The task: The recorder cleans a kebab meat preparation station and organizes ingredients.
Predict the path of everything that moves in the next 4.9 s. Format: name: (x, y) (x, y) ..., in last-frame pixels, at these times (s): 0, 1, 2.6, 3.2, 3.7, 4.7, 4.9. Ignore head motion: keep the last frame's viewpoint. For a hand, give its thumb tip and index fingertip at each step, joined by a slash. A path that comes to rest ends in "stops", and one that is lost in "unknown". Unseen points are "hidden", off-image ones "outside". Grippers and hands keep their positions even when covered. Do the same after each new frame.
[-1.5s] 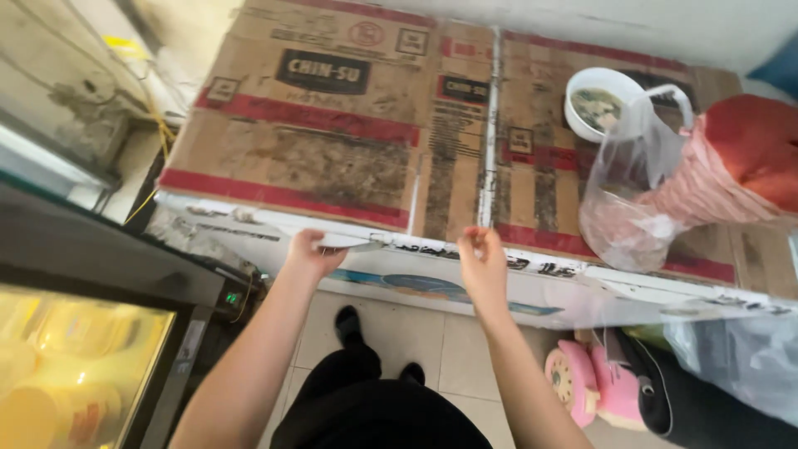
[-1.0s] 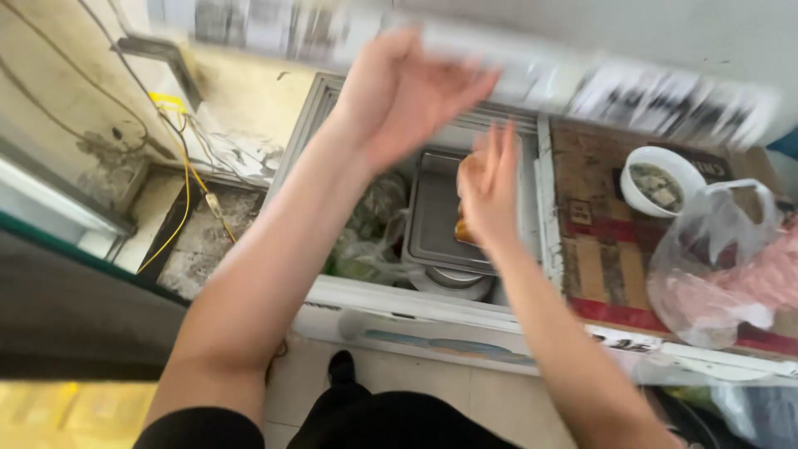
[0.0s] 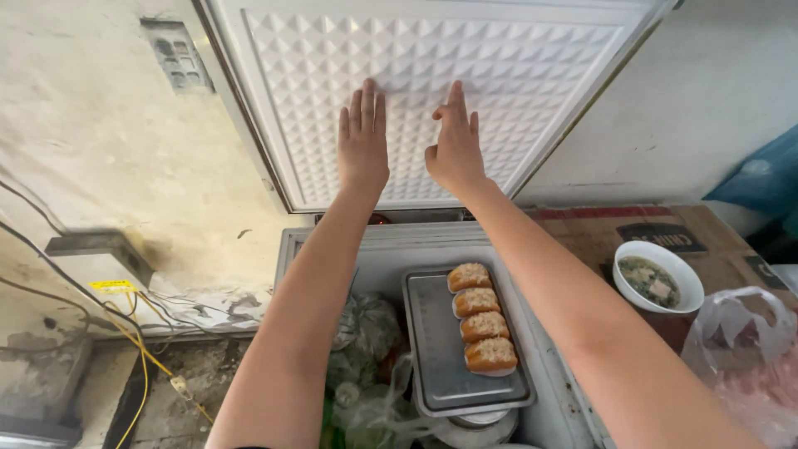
chest freezer lid with cardboard cover: (430, 94) (447, 205) (447, 205) (447, 205) (447, 205) hidden hidden
kebab meat cone on a skewer with plastic bag: (763, 393) (763, 393) (487, 315) (362, 362) (360, 382) (355, 385) (342, 390)
left hand: (373, 145)/(379, 88) outside/(567, 408) (407, 238)/(417, 245) (303, 344)/(318, 344) (312, 378)/(321, 378) (330, 403)/(312, 360) (322, 393)/(295, 361)
right hand: (439, 145)/(436, 117) outside (629, 187)/(605, 209) (403, 261)/(391, 279) (367, 294)/(362, 311) (318, 353)/(314, 358) (297, 377)/(292, 376)

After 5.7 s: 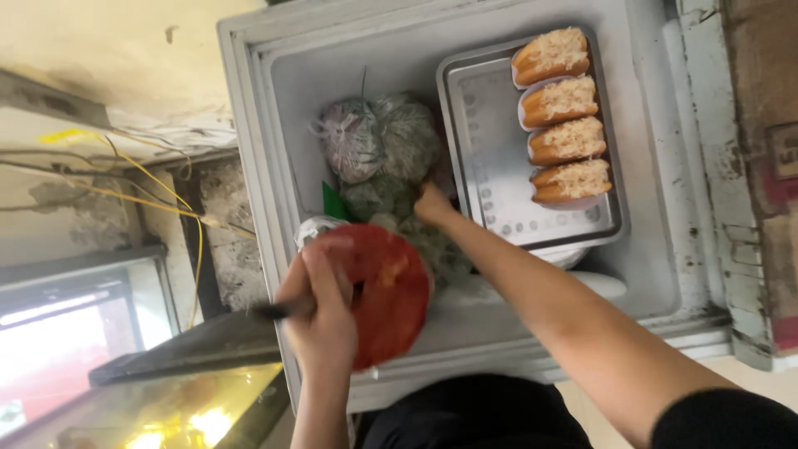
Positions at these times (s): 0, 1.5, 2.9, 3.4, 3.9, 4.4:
kebab meat cone on a skewer with plastic bag: (368, 289) (345, 282) (332, 305) (326, 328) (323, 329) (375, 278)
green bowl with bagged lettuce: (436, 249) (414, 248) (389, 235) (389, 214) (391, 151) (400, 117)
green bowl of sliced meat: hidden hidden (394, 218) (395, 179) hidden hidden
left hand: (315, 251)/(348, 251) (267, 284)/(307, 287) (269, 318)/(315, 329) (258, 358)/(304, 369) (261, 349)/(303, 362) (344, 246)/(368, 267)
right hand: (418, 193)/(419, 181) (429, 229)/(440, 218) (413, 216)/(406, 211) (426, 189)/(410, 170) (437, 121)/(442, 99) (455, 117)/(462, 115)

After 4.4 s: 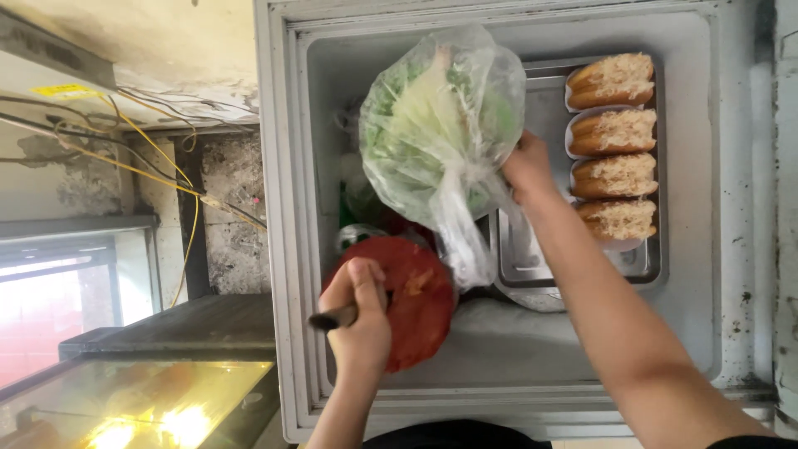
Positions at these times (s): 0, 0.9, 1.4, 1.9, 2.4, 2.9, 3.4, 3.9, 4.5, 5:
kebab meat cone on a skewer with plastic bag: (393, 302) (431, 282) (413, 279) (433, 278) (437, 278) (440, 289) stops
green bowl with bagged lettuce: (439, 127) (441, 139) (447, 145) (434, 142) (401, 158) (394, 166) (403, 163) (424, 155) (421, 130) (445, 128)
green bowl of sliced meat: hidden hidden hidden hidden hidden hidden hidden (376, 180) (386, 149) (394, 125)
left hand: (360, 259)/(382, 285) (438, 267)/(448, 266) (415, 264)/(421, 276) (450, 288)/(448, 266) (450, 303)/(450, 282) (438, 304)/(436, 268) (396, 260)/(372, 239) (390, 191)/(392, 188) (387, 169)/(378, 163) (394, 165)/(389, 170)
right hand: (488, 132)/(494, 131) (485, 153)/(485, 151) (490, 161)/(492, 159) (476, 160)/(477, 156) (439, 184)/(444, 172) (411, 205)/(420, 199) (414, 196)/(409, 190) (439, 182)/(429, 177) (433, 162)/(439, 147) (448, 173)/(440, 172)

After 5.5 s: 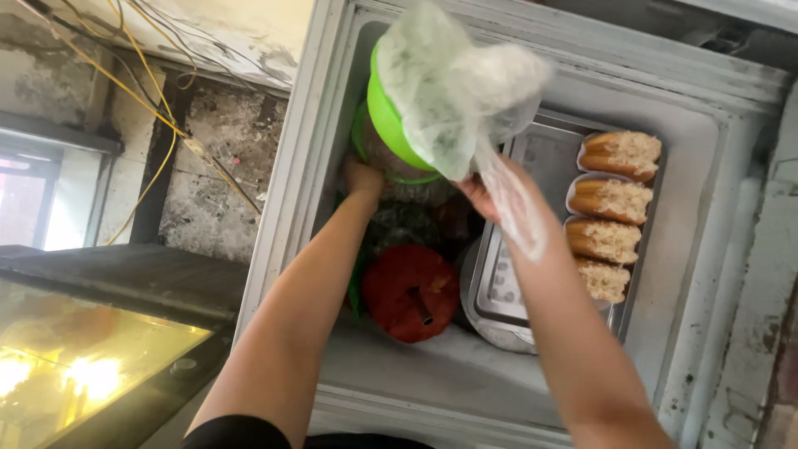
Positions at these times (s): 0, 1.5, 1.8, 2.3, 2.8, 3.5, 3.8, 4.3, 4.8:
green bowl with bagged lettuce: (443, 94) (625, 185) (586, 189) (587, 190) (498, 179) (405, 201) (375, 245) (354, 228) (419, 197)
green bowl of sliced meat: (397, 152) (406, 169) (427, 180) (437, 197) (403, 179) (447, 241) (444, 259) (424, 238) (484, 215)
tied bag of purple vegetables: (391, 113) (391, 113) (391, 113) (391, 113) (391, 113) (391, 113) (391, 113) (432, 103) hidden
left hand: (376, 158)/(367, 158) (378, 204)/(364, 203) (398, 207)/(381, 202) (407, 211)/(392, 202) (395, 208)/(378, 204) (388, 196)/(369, 189) (310, 191)/(300, 180) (259, 216)/(260, 202) (386, 278)/(380, 247)
right hand: (478, 144)/(462, 144) (632, 243)/(627, 231) (603, 242)/(594, 232) (592, 248)/(586, 235) (510, 232)/(518, 222) (510, 158)/(498, 155) (441, 140)/(443, 121) (412, 174)/(405, 149) (411, 225)/(396, 204)

